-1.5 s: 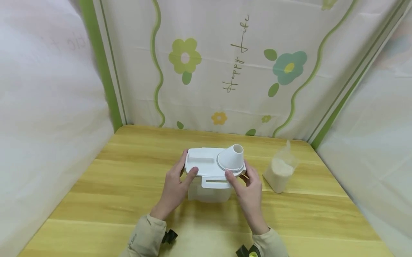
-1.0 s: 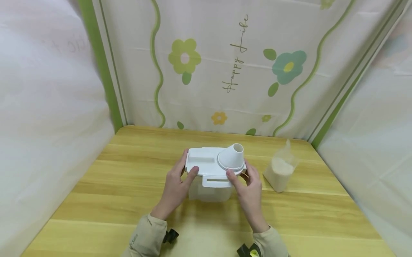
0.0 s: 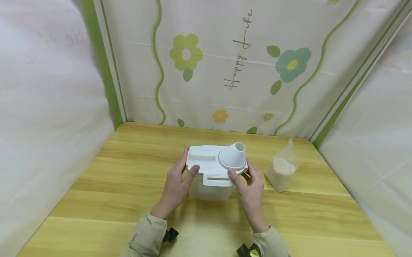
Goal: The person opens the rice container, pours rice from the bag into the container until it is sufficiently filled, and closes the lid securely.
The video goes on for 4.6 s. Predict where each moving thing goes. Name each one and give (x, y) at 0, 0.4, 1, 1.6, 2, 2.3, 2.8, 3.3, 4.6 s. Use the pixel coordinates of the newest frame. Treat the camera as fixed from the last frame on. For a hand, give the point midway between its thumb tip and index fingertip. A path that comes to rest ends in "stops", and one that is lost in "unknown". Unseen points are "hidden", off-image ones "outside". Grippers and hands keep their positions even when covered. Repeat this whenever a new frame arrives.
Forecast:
left hand: (192, 158) (192, 157) (192, 158) (185, 153) stops

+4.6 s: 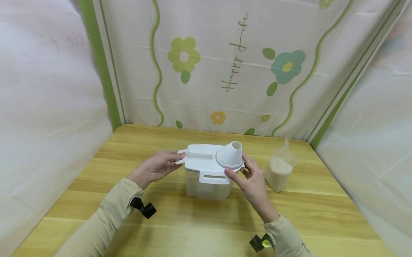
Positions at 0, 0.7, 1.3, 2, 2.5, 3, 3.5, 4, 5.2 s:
left hand: (183, 156) (189, 147) (204, 156) stops
right hand: (234, 161) (233, 161) (233, 161) (235, 163) (246, 161) (245, 164) stops

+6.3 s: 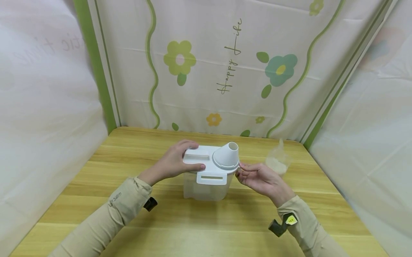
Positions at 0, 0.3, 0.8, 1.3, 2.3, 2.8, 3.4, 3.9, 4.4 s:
right hand: (239, 165) (239, 165) (239, 166) (239, 166) (240, 163) (241, 163) (237, 172) (233, 174) (230, 175)

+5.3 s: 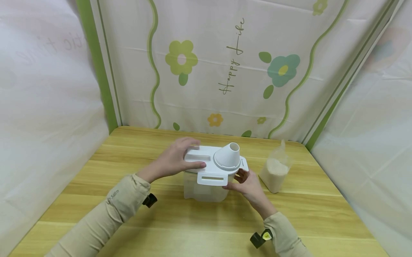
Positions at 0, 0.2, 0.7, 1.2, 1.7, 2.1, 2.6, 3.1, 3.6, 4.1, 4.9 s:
white container lid with spout: (212, 161) (212, 161) (212, 161) (212, 161) (212, 161) (212, 161) (212, 161) (210, 159) (208, 153) (201, 147) (182, 139)
left hand: (202, 156) (203, 154) (205, 156) (207, 156) (207, 156) (207, 156) (207, 156) (206, 152) (202, 146) (193, 141) (173, 131)

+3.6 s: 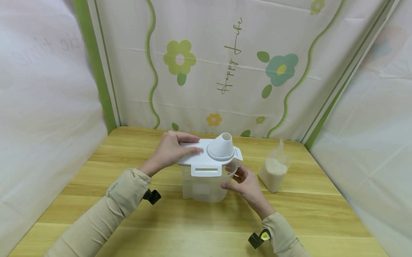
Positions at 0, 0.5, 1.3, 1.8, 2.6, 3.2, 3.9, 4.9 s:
white container lid with spout: (206, 153) (199, 147) (180, 138) (171, 137) (163, 138) (157, 142) (150, 155) (147, 158)
left hand: (200, 146) (192, 141) (171, 131) (161, 129) (153, 131) (145, 137) (141, 150) (139, 155)

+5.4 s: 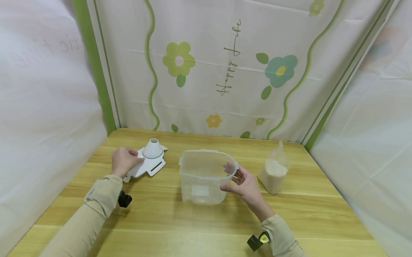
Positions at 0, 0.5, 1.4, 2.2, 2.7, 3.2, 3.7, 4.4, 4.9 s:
left hand: (138, 158) (139, 158) (150, 145) (178, 170) (184, 171) stops

